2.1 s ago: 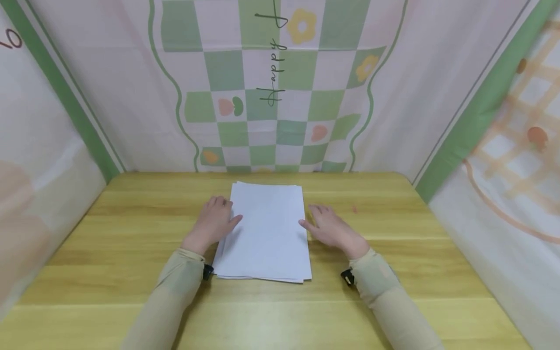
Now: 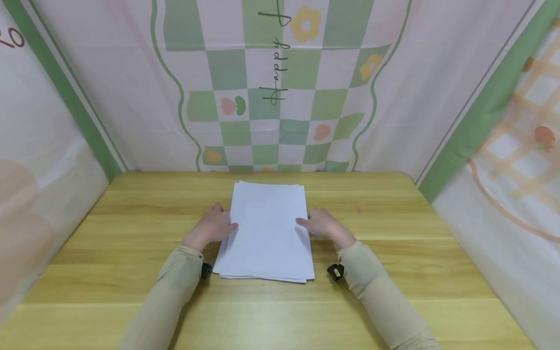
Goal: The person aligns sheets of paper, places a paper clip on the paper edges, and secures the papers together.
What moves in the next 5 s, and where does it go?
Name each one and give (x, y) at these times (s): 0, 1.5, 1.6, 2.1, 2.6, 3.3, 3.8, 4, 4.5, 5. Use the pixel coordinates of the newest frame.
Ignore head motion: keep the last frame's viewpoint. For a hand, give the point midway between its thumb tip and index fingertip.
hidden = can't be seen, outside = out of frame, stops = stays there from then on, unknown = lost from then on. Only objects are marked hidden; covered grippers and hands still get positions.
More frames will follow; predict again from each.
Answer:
right hand: (315, 224) (316, 219) (317, 218) (317, 217) (318, 215) (317, 214) stops

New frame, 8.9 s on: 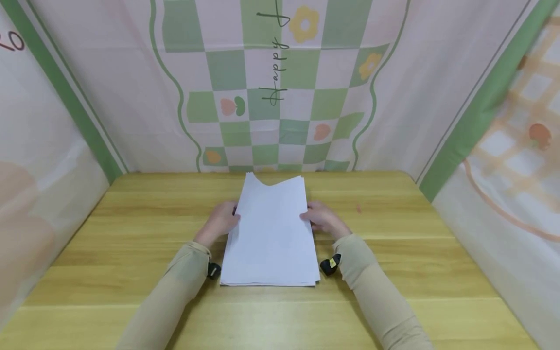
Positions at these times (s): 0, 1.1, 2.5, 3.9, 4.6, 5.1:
stack of white paper sheets: (271, 230) (269, 214) (269, 202) (271, 189) (270, 185) (269, 183)
left hand: (252, 212) (245, 195) (244, 184) (245, 179) (242, 176) (241, 176)
right hand: (312, 211) (313, 200) (316, 187) (319, 175) (321, 170) (320, 168)

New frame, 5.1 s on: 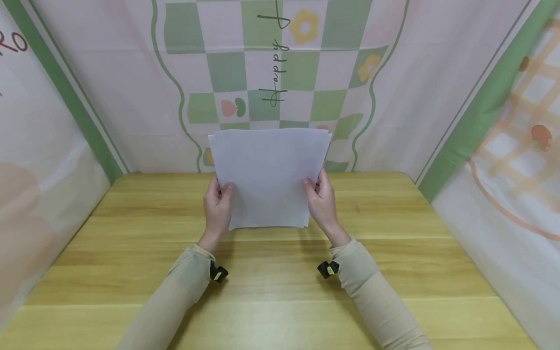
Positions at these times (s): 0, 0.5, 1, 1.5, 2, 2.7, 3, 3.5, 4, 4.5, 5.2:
left hand: (242, 176) (241, 176) (240, 176) (241, 176) (244, 184) (247, 192) (248, 193) (248, 193) (248, 202) (247, 206) (247, 210)
right hand: (320, 168) (319, 169) (318, 170) (313, 175) (309, 181) (306, 193) (306, 192) (306, 196) (310, 211) (312, 213) (313, 218)

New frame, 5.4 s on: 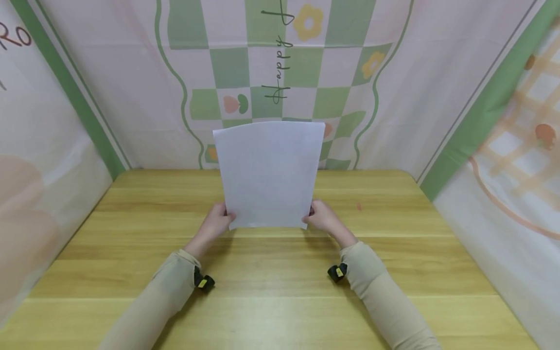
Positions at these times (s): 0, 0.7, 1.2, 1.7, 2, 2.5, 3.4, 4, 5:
left hand: (249, 207) (249, 205) (248, 204) (251, 198) (252, 196) (253, 192) (251, 186) (250, 184) (248, 182)
right hand: (314, 215) (312, 211) (311, 208) (308, 196) (308, 192) (308, 189) (308, 186) stops

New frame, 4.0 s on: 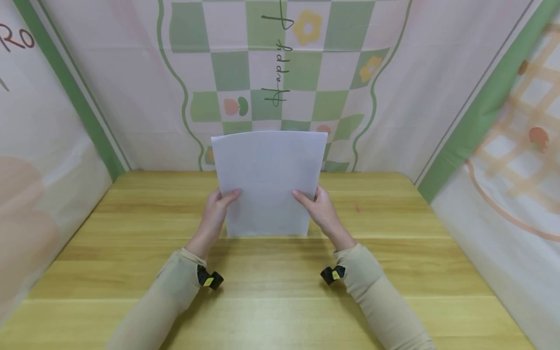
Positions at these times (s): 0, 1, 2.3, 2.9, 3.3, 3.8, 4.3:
left hand: (250, 185) (248, 182) (248, 178) (246, 174) (246, 171) (247, 170) (246, 166)
right hand: (307, 185) (307, 183) (308, 179) (311, 176) (311, 173) (312, 172) (314, 168)

